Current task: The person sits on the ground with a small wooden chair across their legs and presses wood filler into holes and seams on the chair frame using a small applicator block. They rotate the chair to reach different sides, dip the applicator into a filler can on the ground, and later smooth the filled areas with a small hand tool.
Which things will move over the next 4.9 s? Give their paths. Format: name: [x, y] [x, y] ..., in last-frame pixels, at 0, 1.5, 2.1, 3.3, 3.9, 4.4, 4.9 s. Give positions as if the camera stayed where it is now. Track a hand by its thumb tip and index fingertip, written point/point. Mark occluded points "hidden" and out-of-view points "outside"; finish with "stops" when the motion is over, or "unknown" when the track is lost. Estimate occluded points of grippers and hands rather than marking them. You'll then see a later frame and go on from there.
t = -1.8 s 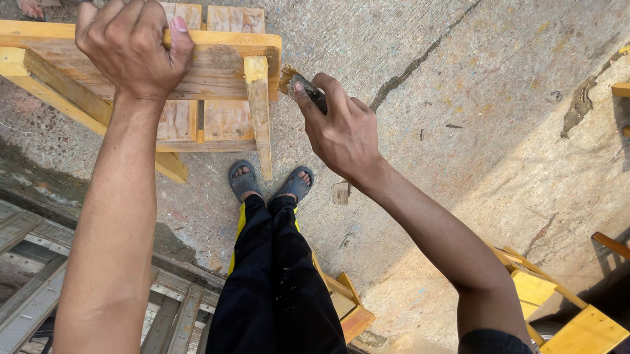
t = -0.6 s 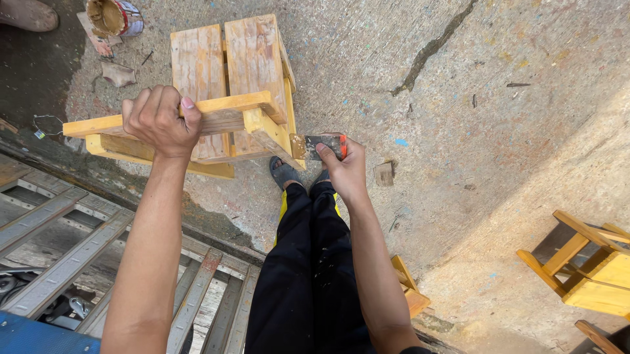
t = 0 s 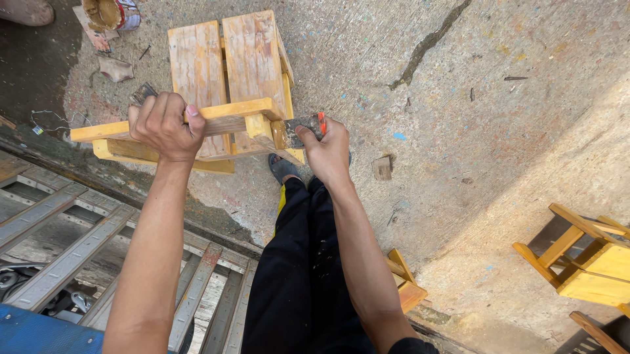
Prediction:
small yellow wooden chair with worn seat: [219, 113] [216, 107] [219, 104] [234, 75] hidden hidden hidden
metal putty scraper with orange grip: [298, 132] [294, 110] [334, 105] [382, 117] [367, 15] outside [397, 39]
left hand: [190, 104]/[180, 116] [187, 80]/[178, 95] [199, 75]/[188, 90] [226, 7]/outside unknown
right hand: [300, 127]/[306, 135] [300, 105]/[300, 108] [343, 99]/[340, 99] [417, 108]/[393, 103] [373, 45]/[366, 15] [328, 2]/outside [393, 58]/[390, 32]

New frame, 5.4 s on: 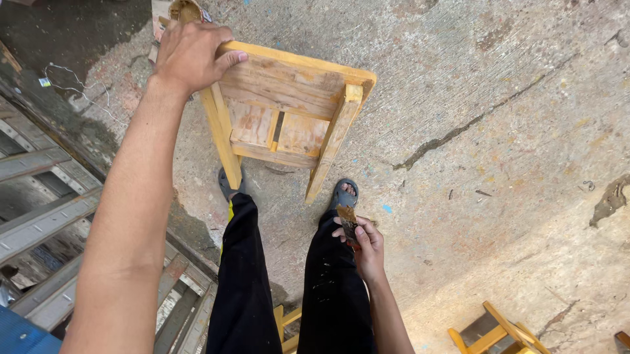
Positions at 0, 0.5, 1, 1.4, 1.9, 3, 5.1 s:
small yellow wooden chair with worn seat: [282, 106] [279, 129] [263, 139] [254, 138] [255, 136] [254, 136] hidden
metal putty scraper with orange grip: [348, 225] [256, 221] [214, 178] [187, 157] [200, 183] [182, 205] [384, 133]
left hand: [248, 57]/[228, 47] [242, 108]/[225, 96] [207, 117]/[172, 104] [197, 110]/[152, 96] [195, 107]/[151, 95] [187, 104]/[142, 91] unknown
right hand: [359, 226]/[348, 216] [251, 229]/[252, 220] [210, 183]/[217, 173] [182, 173]/[192, 152] [200, 183]/[203, 173] [195, 204]/[191, 202] [383, 135]/[377, 123]

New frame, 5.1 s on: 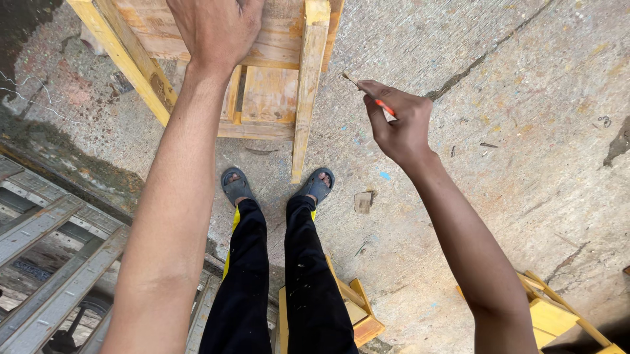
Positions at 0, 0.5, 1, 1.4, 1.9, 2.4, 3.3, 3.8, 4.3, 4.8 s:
small yellow wooden chair with worn seat: hidden hidden [245, 79] [241, 89] [245, 95] [245, 98] [242, 96] [243, 93] [250, 93] [247, 96]
metal putty scraper with orange grip: [370, 95] [391, 52] [422, 88] [427, 108] [422, 140] [455, 87] [355, 44] [359, 57] [419, 27] [400, 65]
right hand: [369, 98]/[360, 84] [392, 51]/[383, 40] [484, 89]/[437, 89] [445, 115]/[440, 111] [470, 133]/[426, 124] [457, 95]/[478, 55] [364, 32]/[379, 31] [376, 57]/[380, 58] [434, 42]/[440, 53] [404, 67]/[418, 70]

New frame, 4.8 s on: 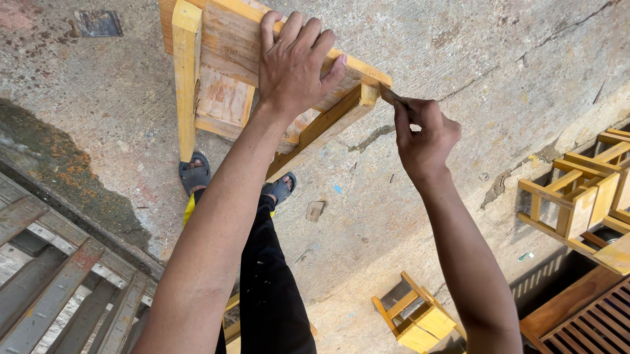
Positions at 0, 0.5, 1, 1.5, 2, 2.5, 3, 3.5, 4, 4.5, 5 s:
small yellow wooden chair with worn seat: [254, 87] [252, 84] [258, 76] [241, 68] [243, 61] [250, 78] [235, 76] [235, 74] [246, 79] [254, 79] [257, 87]
metal putty scraper with orange grip: [396, 99] [389, 108] [380, 102] [305, 222] [241, 203] [196, 113] [173, 108] [167, 121] [223, 174] [293, 183] [288, 193]
left hand: [339, 54]/[326, 43] [324, 46]/[307, 34] [308, 35]/[292, 25] [222, 4]/outside outside [195, 4]/outside outside outside [191, 3]/outside [208, 7]/outside [195, 3]/[192, 11]
right hand: [397, 102]/[409, 107] [393, 107]/[401, 119] [384, 103]/[392, 113] [310, 225]/[313, 218] [240, 211]/[236, 202] [197, 116]/[201, 107] [171, 107]/[174, 97] [167, 118]/[167, 108] [227, 178]/[229, 169] [298, 191]/[303, 181] [295, 200]/[300, 192]

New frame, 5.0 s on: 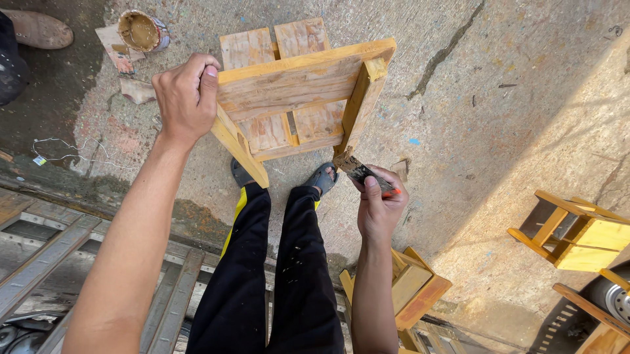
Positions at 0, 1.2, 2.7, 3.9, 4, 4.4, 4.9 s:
metal putty scraper with orange grip: [362, 174] [303, 96] [281, 112] [288, 108] [296, 109] [277, 103] [262, 127]
left hand: [213, 64]/[215, 71] [223, 62]/[225, 70] [218, 78]/[218, 83] [222, 71]/[222, 78] [222, 70]/[224, 76] [226, 71]/[233, 75] [225, 73]/[233, 79]
right hand: [371, 177]/[373, 168] [294, 102]/[309, 82] [279, 115]/[287, 94] [294, 107]/[297, 90] [292, 110]/[296, 93] [272, 105]/[283, 84] [263, 127]/[267, 107]

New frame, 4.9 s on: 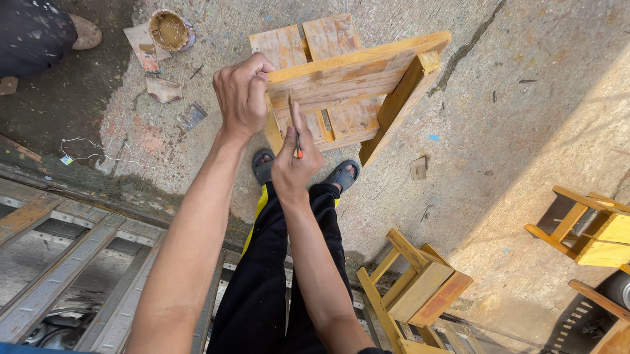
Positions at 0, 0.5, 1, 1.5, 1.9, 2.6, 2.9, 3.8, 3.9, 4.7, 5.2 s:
small yellow wooden chair with worn seat: [327, 90] [329, 93] [327, 94] [327, 94] [324, 98] [325, 103] [326, 107] [321, 102] [320, 100] [326, 109] [325, 113]
metal putty scraper with orange grip: [294, 124] [285, 126] [294, 130] [319, 104] [352, 104] [374, 98] [367, 129] [302, 152] [299, 152] [356, 174] [360, 113]
left hand: [260, 70]/[266, 76] [263, 76]/[267, 81] [263, 78]/[267, 81] [266, 85]/[267, 85] [267, 89]/[266, 89] [276, 95]/[278, 96] [285, 105]/[286, 105] [247, 82]/[251, 85] [241, 83]/[247, 87] [253, 108]/[256, 108] [279, 118]/[279, 118]
right hand: [295, 124]/[300, 104] [290, 122]/[291, 104] [299, 126]/[302, 108] [311, 107]/[322, 90] [347, 101]/[356, 83] [370, 95]/[371, 83] [363, 127]/[360, 116] [298, 147]/[295, 141] [293, 147]/[290, 142] [353, 174]/[350, 163] [371, 131]/[353, 113]

